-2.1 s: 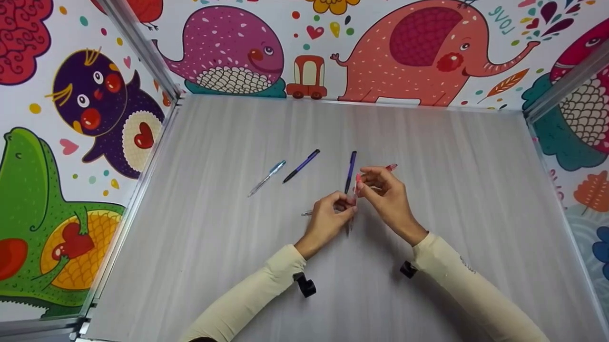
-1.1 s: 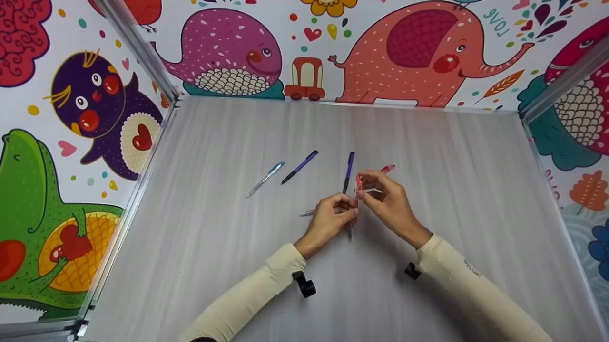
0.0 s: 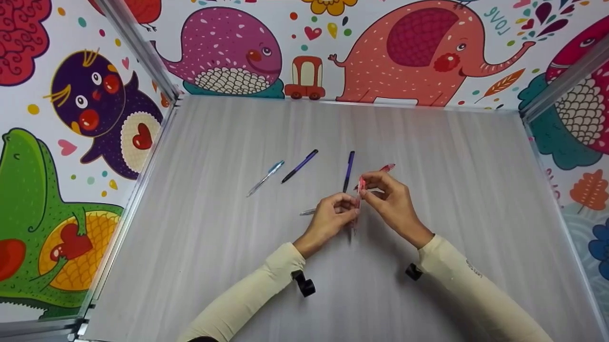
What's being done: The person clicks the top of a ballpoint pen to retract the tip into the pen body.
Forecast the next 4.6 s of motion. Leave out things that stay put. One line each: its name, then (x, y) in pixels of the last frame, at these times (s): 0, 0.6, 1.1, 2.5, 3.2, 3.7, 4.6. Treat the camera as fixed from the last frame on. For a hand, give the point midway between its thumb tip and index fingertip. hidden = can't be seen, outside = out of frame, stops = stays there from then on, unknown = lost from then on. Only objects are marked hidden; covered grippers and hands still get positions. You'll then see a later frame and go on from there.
clear pen with pink top: (359, 201) (358, 203) (358, 205) (347, 204) (343, 209) (345, 217) (347, 219)
left hand: (359, 213) (360, 214) (358, 215) (339, 214) (333, 217) (336, 223) (340, 223)
right hand: (360, 189) (360, 190) (361, 191) (364, 205) (360, 213) (364, 217) (365, 223)

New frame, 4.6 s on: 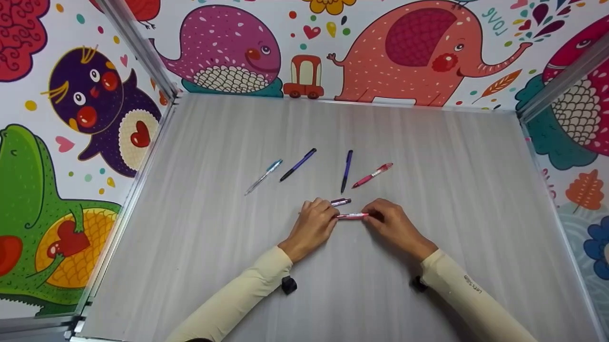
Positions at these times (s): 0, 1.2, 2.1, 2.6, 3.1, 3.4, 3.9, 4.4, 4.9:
purple pen with black grip: (299, 164) (299, 164) (299, 164) (299, 162) (302, 169) (311, 171) (326, 177) (333, 184) (337, 185)
left hand: (338, 221) (319, 198) (299, 180) (294, 175) (295, 176) (303, 181) (316, 188) (324, 195) (329, 198)
right hand: (362, 222) (365, 209) (353, 196) (346, 189) (347, 190) (351, 187) (351, 183) stops

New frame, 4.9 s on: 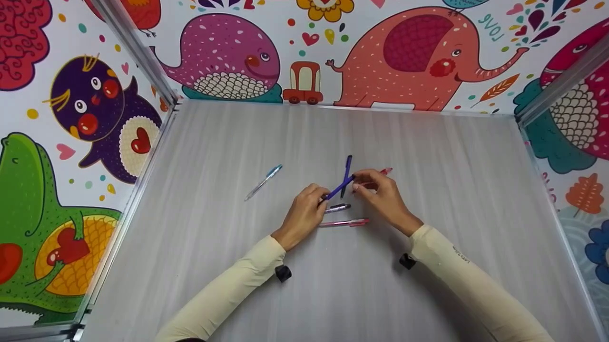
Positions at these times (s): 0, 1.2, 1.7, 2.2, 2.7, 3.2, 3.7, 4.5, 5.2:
purple pen with black grip: (337, 190) (342, 202) (346, 206) (349, 207) (351, 207) (351, 207) (349, 205) (334, 208) (329, 211)
left hand: (329, 204) (343, 214) (347, 217) (350, 218) (352, 218) (353, 216) (350, 216) (330, 215) (318, 216)
right hand: (353, 186) (348, 189) (349, 194) (351, 194) (353, 195) (355, 193) (358, 192) (359, 202) (353, 212)

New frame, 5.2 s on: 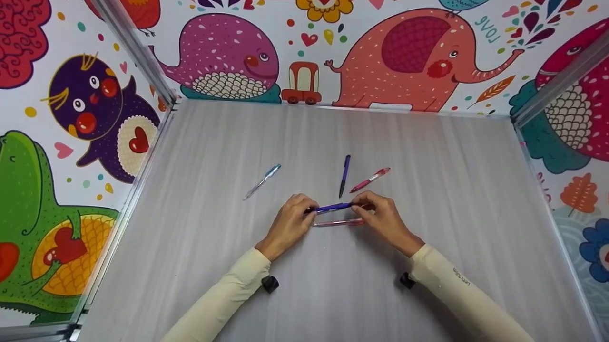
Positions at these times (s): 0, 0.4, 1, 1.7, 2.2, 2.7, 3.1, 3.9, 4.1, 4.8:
purple pen with black grip: (329, 208) (323, 204) (319, 198) (316, 194) (305, 189) stops
left hand: (317, 215) (310, 213) (300, 208) (301, 202) (318, 196) (336, 191) (338, 190) (343, 186) (342, 185) (339, 185)
right hand: (351, 211) (343, 207) (330, 202) (330, 198) (345, 193) (359, 194) (362, 195) (363, 189) stops

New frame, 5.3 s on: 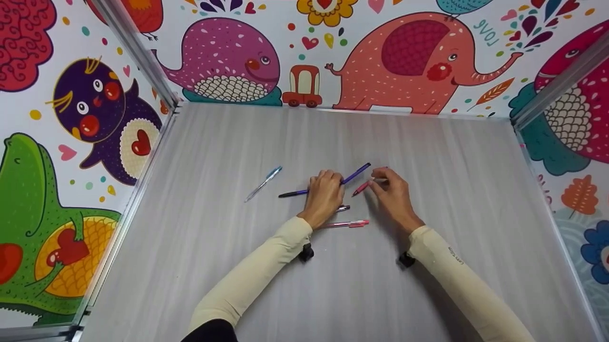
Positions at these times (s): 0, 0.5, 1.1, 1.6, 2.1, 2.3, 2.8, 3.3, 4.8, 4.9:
purple pen with black grip: (350, 178) (362, 187) (367, 192) (367, 201) (366, 208) stops
left hand: (343, 188) (354, 198) (361, 208) (364, 215) (366, 223) (366, 224) (365, 226) (364, 226) (356, 224) (355, 223)
right hand: (370, 182) (378, 181) (377, 181) (374, 185) (368, 191) (368, 192) (365, 196) (365, 197) (382, 207) (381, 209)

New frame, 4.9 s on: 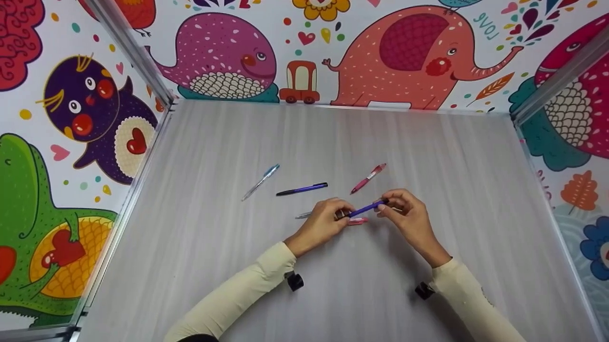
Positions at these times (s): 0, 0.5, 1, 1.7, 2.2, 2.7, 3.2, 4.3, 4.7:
purple pen with black grip: (362, 210) (362, 209) (368, 209) (376, 211) stops
left hand: (353, 221) (349, 214) (352, 211) (362, 213) (365, 213) (366, 205) (363, 193) stops
right hand: (380, 207) (382, 217) (385, 219) (395, 220) (399, 221) (400, 219) (400, 204) (396, 189) (401, 181)

